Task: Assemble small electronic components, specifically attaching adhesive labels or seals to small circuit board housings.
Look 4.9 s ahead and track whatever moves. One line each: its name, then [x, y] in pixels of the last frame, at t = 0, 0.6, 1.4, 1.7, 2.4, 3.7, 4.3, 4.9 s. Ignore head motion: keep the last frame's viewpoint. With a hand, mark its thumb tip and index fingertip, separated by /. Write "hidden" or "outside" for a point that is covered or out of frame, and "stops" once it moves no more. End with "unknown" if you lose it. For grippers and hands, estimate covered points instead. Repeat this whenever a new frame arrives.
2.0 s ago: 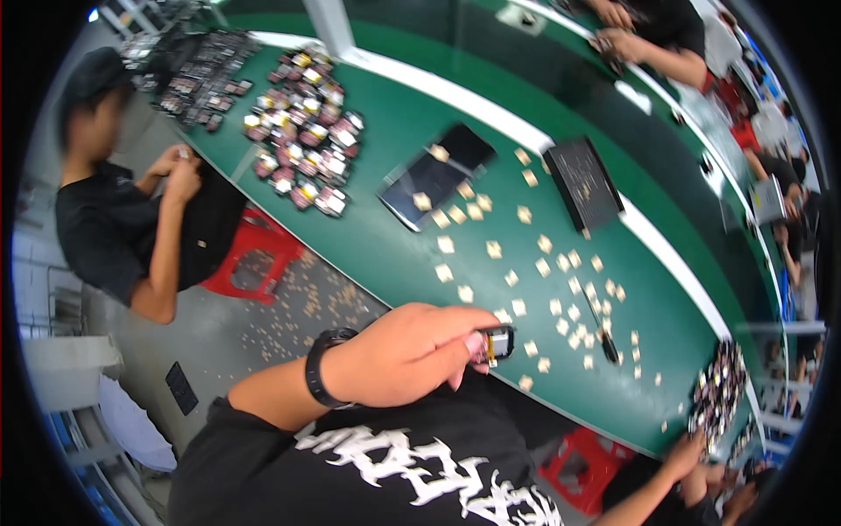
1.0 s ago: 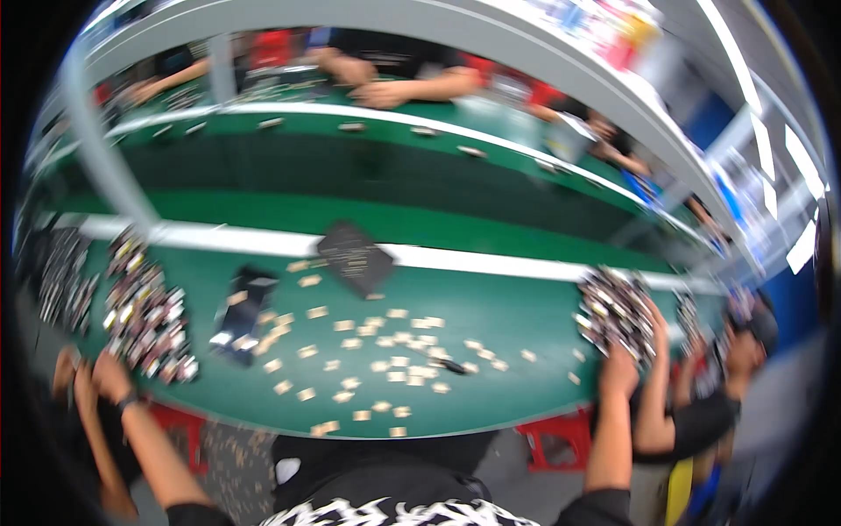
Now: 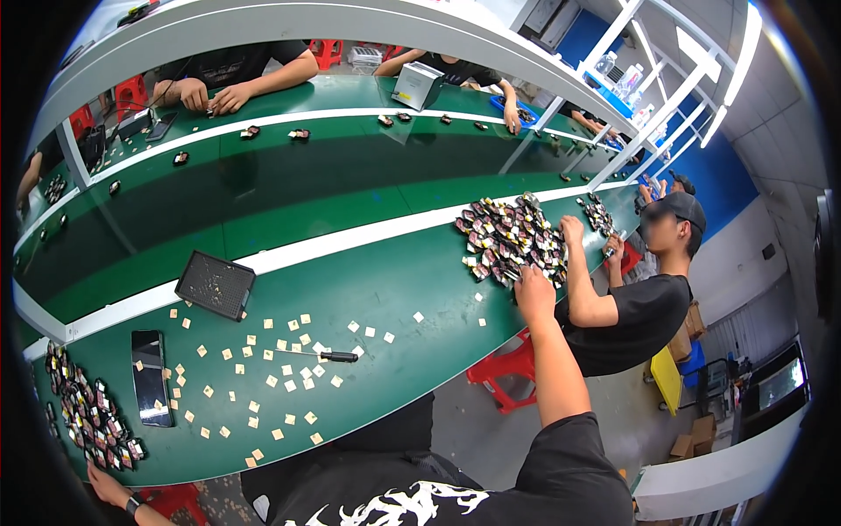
black circuit board housing: hidden [464, 280] [254, 409] [250, 423] [264, 440] [284, 446] [290, 447] [291, 454]
black circuit board housing: hidden [471, 303] [299, 407] stops
metal tweezers: hidden hidden [323, 441] [313, 409] [286, 441] [302, 441] hidden hidden
left hand: [88, 461]/[87, 461] [108, 451]/[97, 440] [249, 409]/[256, 403] [247, 425]/[250, 413] [266, 451]/[263, 430] [289, 456]/[286, 440] [296, 457]/[287, 439] [298, 462]/[289, 440]
right hand: [518, 281]/[523, 273] [479, 297]/[477, 281] [313, 421]/[294, 411] [323, 420]/[312, 407] [309, 443]/[300, 437] [304, 446]/[294, 436] [302, 451]/[299, 443] [300, 448]/[302, 442]

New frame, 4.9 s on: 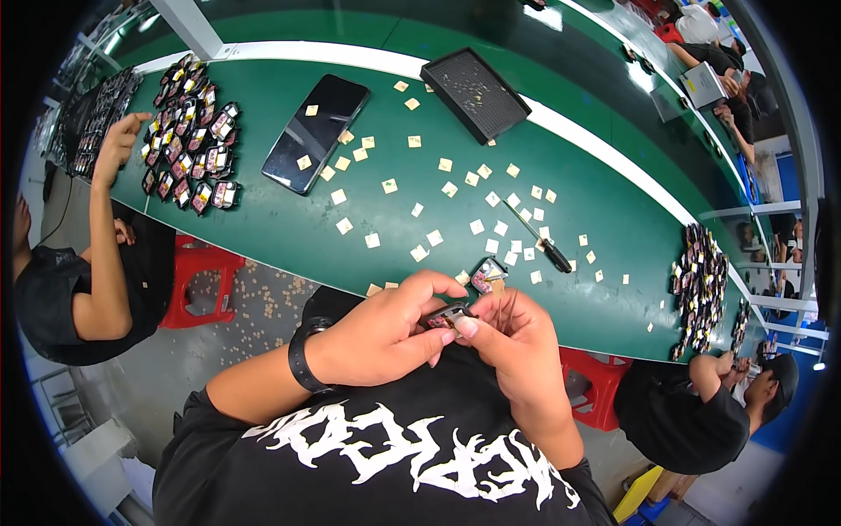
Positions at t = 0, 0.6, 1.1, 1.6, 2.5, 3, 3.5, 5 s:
black circuit board housing: [447, 318] [433, 332] [423, 347] [200, 160] hidden hidden hidden hidden
black circuit board housing: [489, 275] [489, 275] [489, 276] [501, 295] [448, 304] [453, 305] [457, 316] [462, 319]
metal tweezers: hidden hidden hidden hidden hidden [482, 319] [468, 331] [483, 324]
small beige adhesive square: hidden hidden hidden hidden [515, 316] [475, 318] [461, 323] [511, 347]
left hand: [449, 333]/[457, 303] [413, 348]/[447, 317] [398, 363]/[429, 326] [205, 159]/[201, 153] [441, 316]/[464, 287] [440, 316]/[463, 282] [445, 329]/[467, 306] [456, 328]/[473, 318]
right hand: [466, 320]/[469, 314] [533, 307]/[544, 299] [482, 300]/[511, 262] [492, 317]/[520, 283] [492, 331]/[511, 317] [482, 332]/[493, 323] [472, 343]/[483, 334] [478, 333]/[490, 324]

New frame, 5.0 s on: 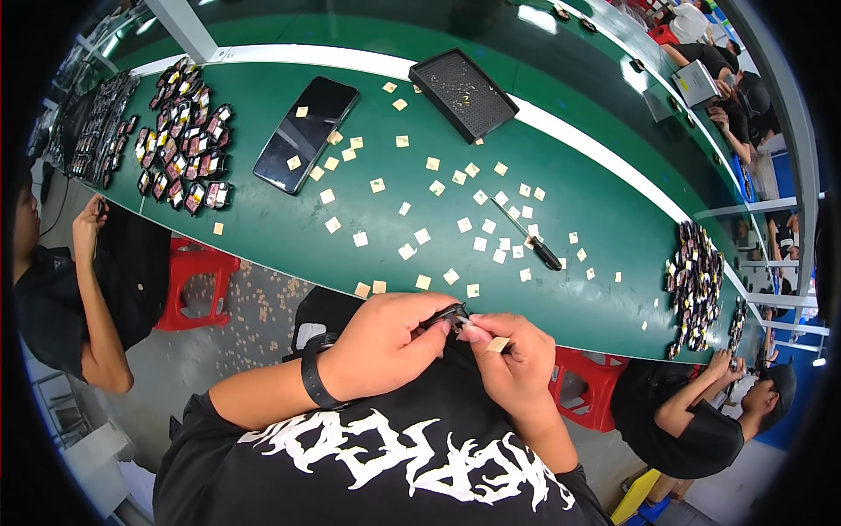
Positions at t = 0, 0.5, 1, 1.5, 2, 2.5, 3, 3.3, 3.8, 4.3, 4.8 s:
black circuit board housing: [447, 317] [460, 328] [448, 326] [438, 331] [396, 297] [180, 184] hidden hidden hidden hidden hidden
black circuit board housing: hidden hidden hidden hidden hidden hidden hidden hidden hidden [536, 297] [498, 306]
black circuit board housing: hidden hidden hidden hidden hidden hidden hidden hidden hidden [546, 267] [521, 266]
metal tweezers: [469, 322] hidden hidden hidden hidden hidden hidden hidden hidden hidden [500, 356]
left hand: [442, 326]/[459, 316] [451, 345]/[473, 321] [446, 335]/[467, 317] [416, 350]/[456, 313] [391, 302]/[410, 280] [182, 187]/[175, 179] [183, 182]/[174, 178] [177, 182]/[172, 175] [179, 175]/[174, 165] [512, 256]/[528, 263] [481, 286]/[500, 281]
right hand: [464, 332]/[476, 322] [474, 330]/[486, 318] [494, 329]/[498, 314] [665, 336]/[679, 326] [681, 330]/[694, 313] [680, 318]/[690, 299] [676, 323]/[686, 303] [671, 321]/[685, 303] [682, 323]/[692, 311] [546, 307]/[543, 304] [509, 318]/[508, 312]

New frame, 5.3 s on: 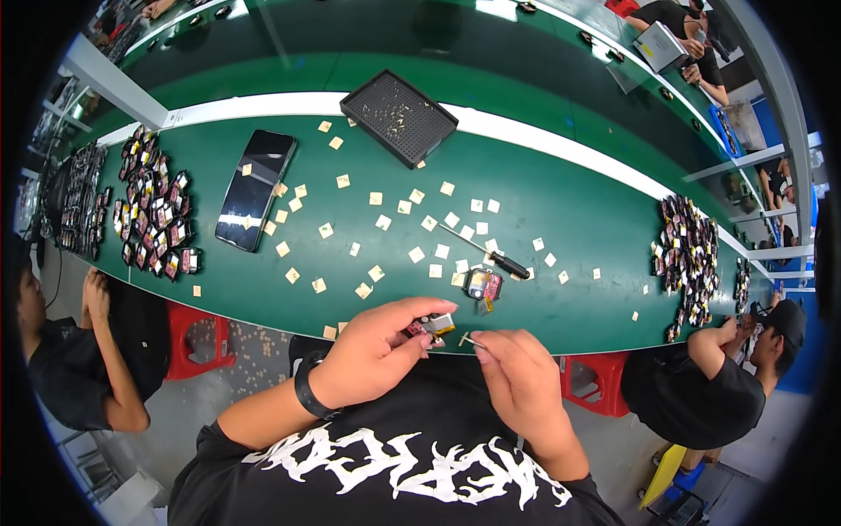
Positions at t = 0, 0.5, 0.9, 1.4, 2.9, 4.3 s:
black circuit board housing: [431, 327] [427, 330] [414, 346] [416, 342] [382, 329] [248, 363]
metal tweezers: [474, 343] [445, 334] [446, 353] hidden hidden [243, 385]
small beige adhesive square: [465, 339] [439, 327] [426, 347] [467, 345] hidden hidden
left hand: [426, 340]/[447, 306] [414, 343]/[434, 307] [410, 351]/[435, 320] [407, 349]/[429, 322] [380, 338]/[400, 309] [239, 375]/[254, 327]
right hand: [475, 356]/[479, 337] [459, 349]/[459, 336] [450, 363]/[452, 353] [433, 357]/[438, 353] [495, 317]/[507, 303] [261, 396]/[250, 374]

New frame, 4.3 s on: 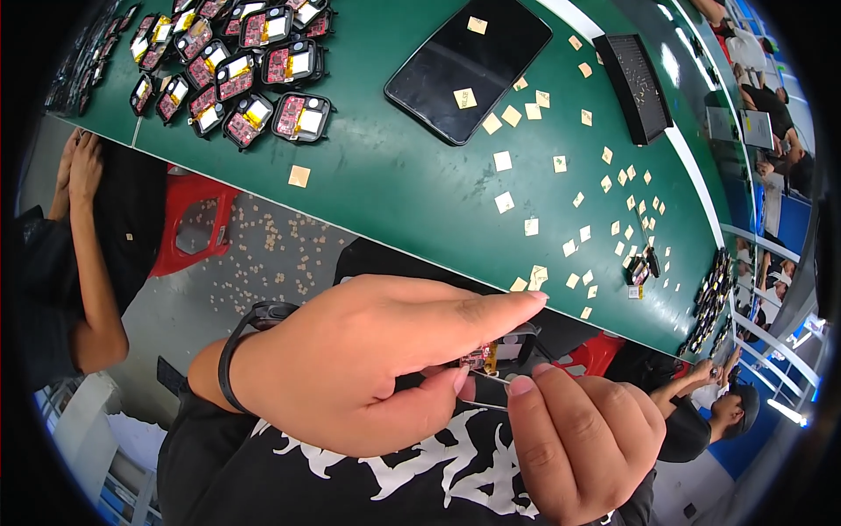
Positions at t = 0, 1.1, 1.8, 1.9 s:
black circuit board housing: [497, 352] [472, 352] [209, 45] [208, 38]
metal tweezers: [489, 391] [468, 394] hidden hidden
left hand: [437, 361]/[534, 299] [410, 356]/[501, 315] [213, 63]/[211, 29] [208, 49]/[205, 17]
right hand: [548, 408]/[542, 381] [515, 408]/[512, 388] [617, 291]/[649, 264] [618, 288]/[650, 262]

